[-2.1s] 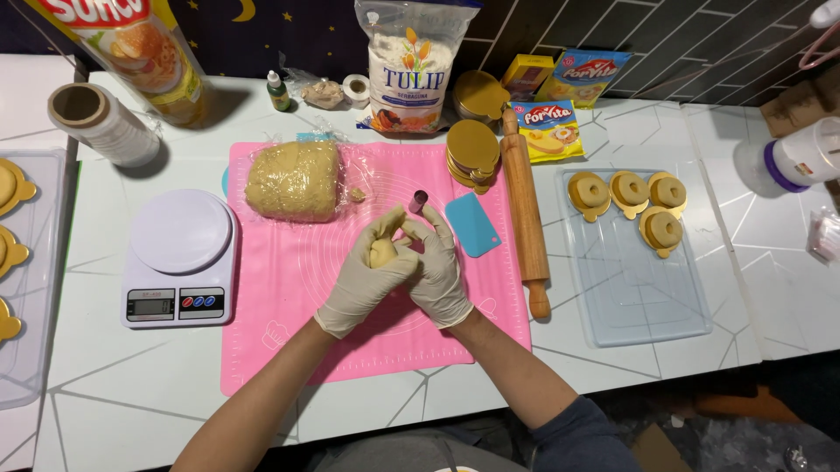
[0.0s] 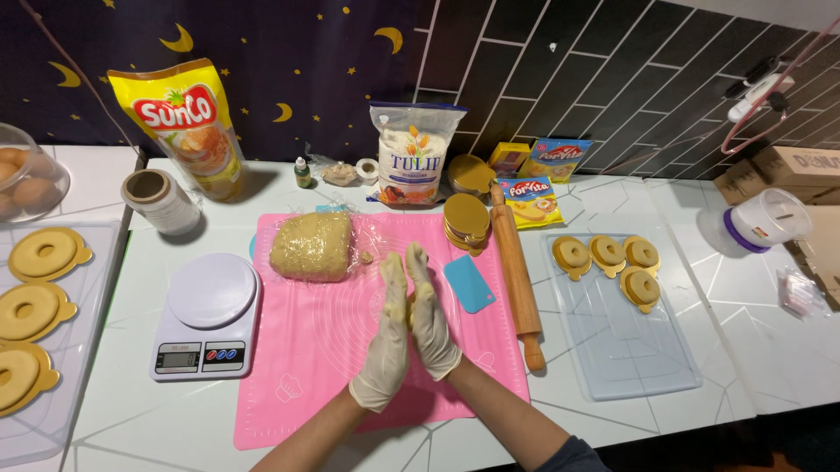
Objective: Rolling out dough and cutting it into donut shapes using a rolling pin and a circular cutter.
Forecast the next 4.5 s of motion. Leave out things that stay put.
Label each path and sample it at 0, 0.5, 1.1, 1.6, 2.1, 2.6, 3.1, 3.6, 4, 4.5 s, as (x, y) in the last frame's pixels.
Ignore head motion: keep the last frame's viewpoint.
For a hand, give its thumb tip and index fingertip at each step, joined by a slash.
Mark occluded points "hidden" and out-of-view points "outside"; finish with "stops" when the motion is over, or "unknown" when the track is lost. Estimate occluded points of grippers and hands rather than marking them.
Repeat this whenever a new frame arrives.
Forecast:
small dough ball: (409, 309) hidden hidden (383, 322) (386, 311) (390, 300) (393, 291) (392, 299) (382, 293) (384, 302)
left hand: (379, 303)/(385, 266) (349, 263)/(352, 228) (331, 278)/(349, 240) (353, 281)/(368, 246) (337, 286)/(345, 245) (309, 282)/(337, 244) (364, 269)/(393, 281) (388, 274)/(392, 277) (409, 289)/(393, 266) (362, 295)/(393, 267)
right hand: (415, 295)/(410, 257) (389, 330)/(373, 281) (411, 301)/(406, 257) (389, 359)/(357, 299) (389, 358)/(360, 297) (366, 340)/(357, 302) (376, 310)/(402, 270) (378, 315)/(397, 273) (382, 308)/(392, 276) (389, 370)/(362, 324)

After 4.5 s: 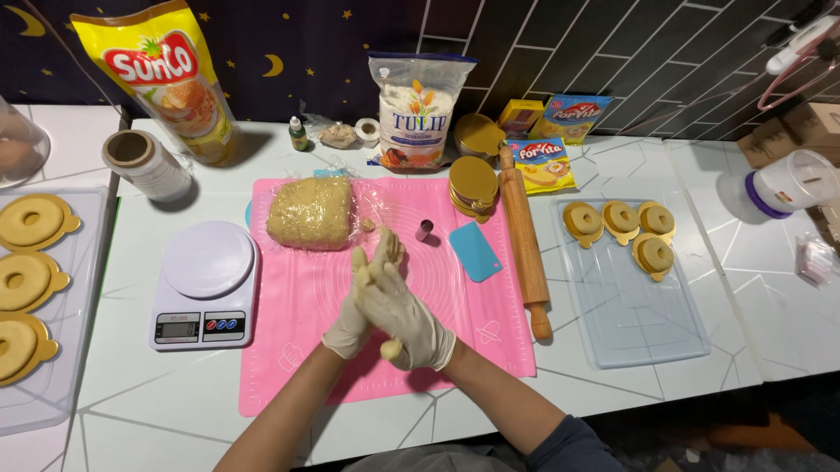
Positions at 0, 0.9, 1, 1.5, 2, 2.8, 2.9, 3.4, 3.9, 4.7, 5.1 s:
small dough ball: (388, 273) (391, 292) (392, 294) hidden hidden hidden hidden (391, 290) (384, 280) (406, 270) (395, 274)
left hand: (364, 265)/(397, 236) (367, 278)/(386, 228) (348, 275)/(370, 220) (334, 275)/(363, 218) (375, 278)/(388, 229) (352, 266)/(367, 220) (384, 270)/(391, 229) (367, 270)/(382, 224) (323, 229)/(366, 216) (356, 229)/(362, 236) (378, 273)/(384, 260)
right hand: (393, 346)/(364, 296) (389, 300)/(384, 250) (398, 281)/(400, 237) (379, 317)/(375, 264) (387, 335)/(374, 264) (370, 318)/(360, 275) (389, 292)/(384, 251) (395, 275)/(397, 237) (359, 303)/(377, 262) (388, 293)/(400, 249) (380, 290)/(391, 249)

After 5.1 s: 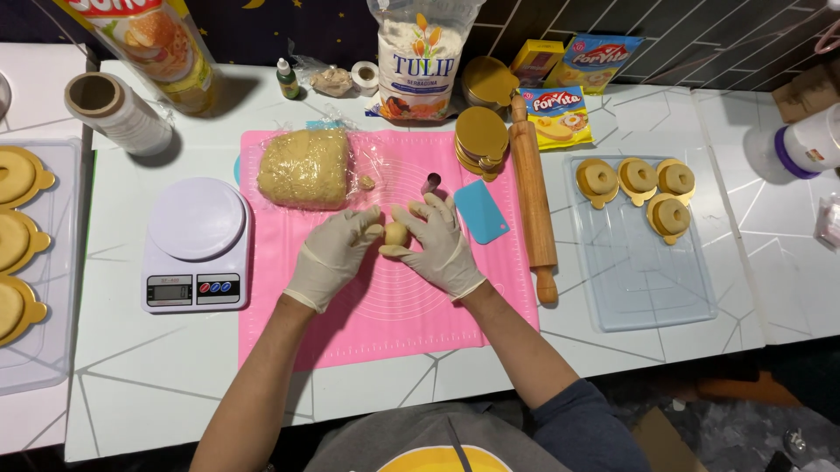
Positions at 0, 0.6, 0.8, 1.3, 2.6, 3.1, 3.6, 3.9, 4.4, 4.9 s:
left hand: (378, 233)/(384, 220) (381, 238)/(380, 209) (409, 255)/(403, 222) (409, 259)/(397, 221) (423, 263)/(410, 218) (367, 233)/(375, 195) (338, 230)/(357, 195) (340, 228)/(359, 196) (394, 245)/(386, 205) (425, 266)/(400, 218)
right hand: (381, 251)/(392, 208) (399, 251)/(399, 221) (426, 232)/(424, 220) (428, 227)/(425, 222) (423, 229)/(421, 224) (400, 244)/(392, 226) (376, 260)/(376, 220) (374, 260)/(373, 224) (428, 222)/(415, 198) (432, 222)/(419, 201)

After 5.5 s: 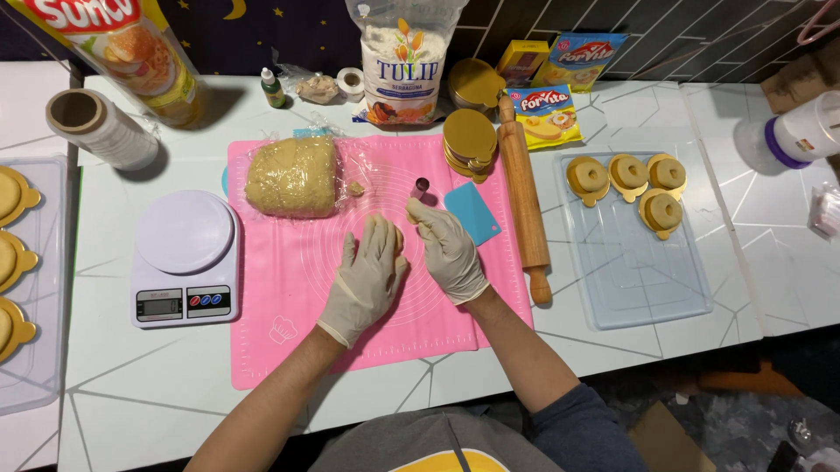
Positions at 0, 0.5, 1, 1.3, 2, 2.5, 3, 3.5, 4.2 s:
small dough ball: (395, 239) (395, 239) (394, 238) (394, 238) (376, 240) (380, 240) (385, 239) (395, 238) hidden
left hand: (408, 263)/(394, 224) (419, 272)/(400, 224) (419, 276)/(401, 229) (392, 254)/(384, 217) (324, 229)/(332, 199) (335, 230)/(345, 203) (368, 245)/(374, 211) (414, 272)/(396, 226) (422, 276)/(403, 230)
right hand: (424, 224)/(410, 204) (424, 224)/(408, 204) (424, 222)/(409, 203) (418, 225)/(407, 203) (371, 265)/(368, 226) (367, 267)/(365, 230) (408, 233)/(394, 207) (420, 225)/(405, 206) (423, 224)/(405, 209)

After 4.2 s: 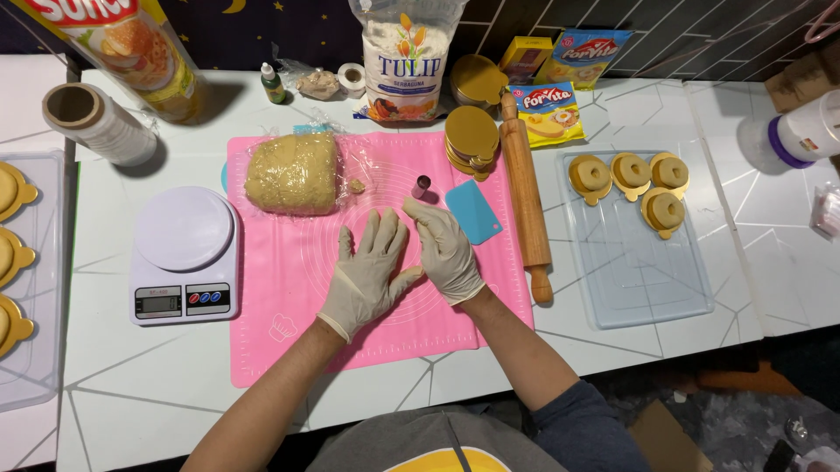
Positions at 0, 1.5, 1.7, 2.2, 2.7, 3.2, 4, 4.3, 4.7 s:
small dough ball: hidden hidden (396, 239) (379, 237) (376, 236) (373, 237) (393, 237) stops
left hand: (423, 275)/(404, 228) (400, 262)/(399, 223) (397, 258)/(395, 223) (347, 229)/(344, 199) (348, 233)/(348, 201) (346, 232)/(348, 199) (391, 257)/(386, 220) (399, 260)/(394, 219) (413, 269)/(402, 224)
right hand: (424, 223)/(406, 207) (389, 276)/(407, 226) (394, 276)/(407, 217) (380, 259)/(380, 225) (369, 259)/(371, 222) (367, 268)/(365, 227) (419, 227)/(411, 205) stops

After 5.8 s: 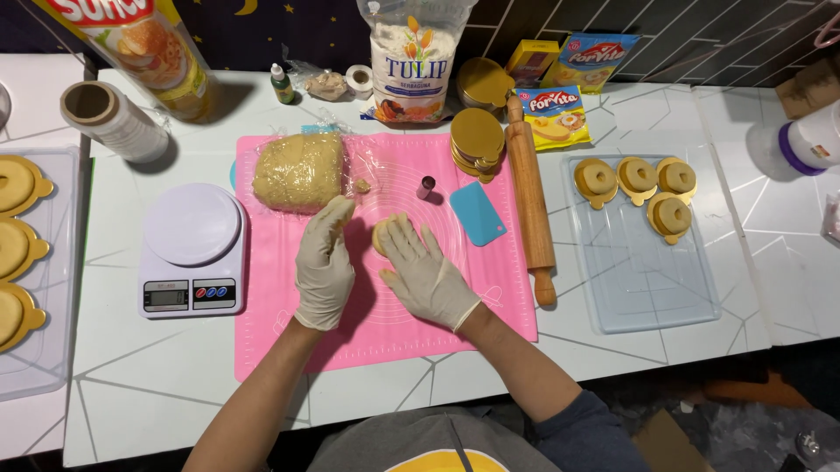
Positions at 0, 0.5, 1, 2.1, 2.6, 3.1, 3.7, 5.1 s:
small dough ball: (382, 237) (384, 233) (387, 242) (404, 241) (404, 242) (404, 242) (381, 240) (377, 237)
left hand: (339, 234)/(352, 204) (343, 231)/(357, 208) (368, 241)/(384, 217) (415, 263)/(412, 233) (421, 268)/(409, 229) (417, 263)/(405, 223) (341, 227)/(344, 201) (348, 223)/(358, 201)
right hand: (382, 271)/(380, 230) (369, 288)/(375, 235) (403, 254)/(390, 224) (434, 226)/(415, 208) (433, 228)/(413, 209) (434, 228)/(413, 210) (387, 255)/(374, 227) (376, 261)/(368, 232)

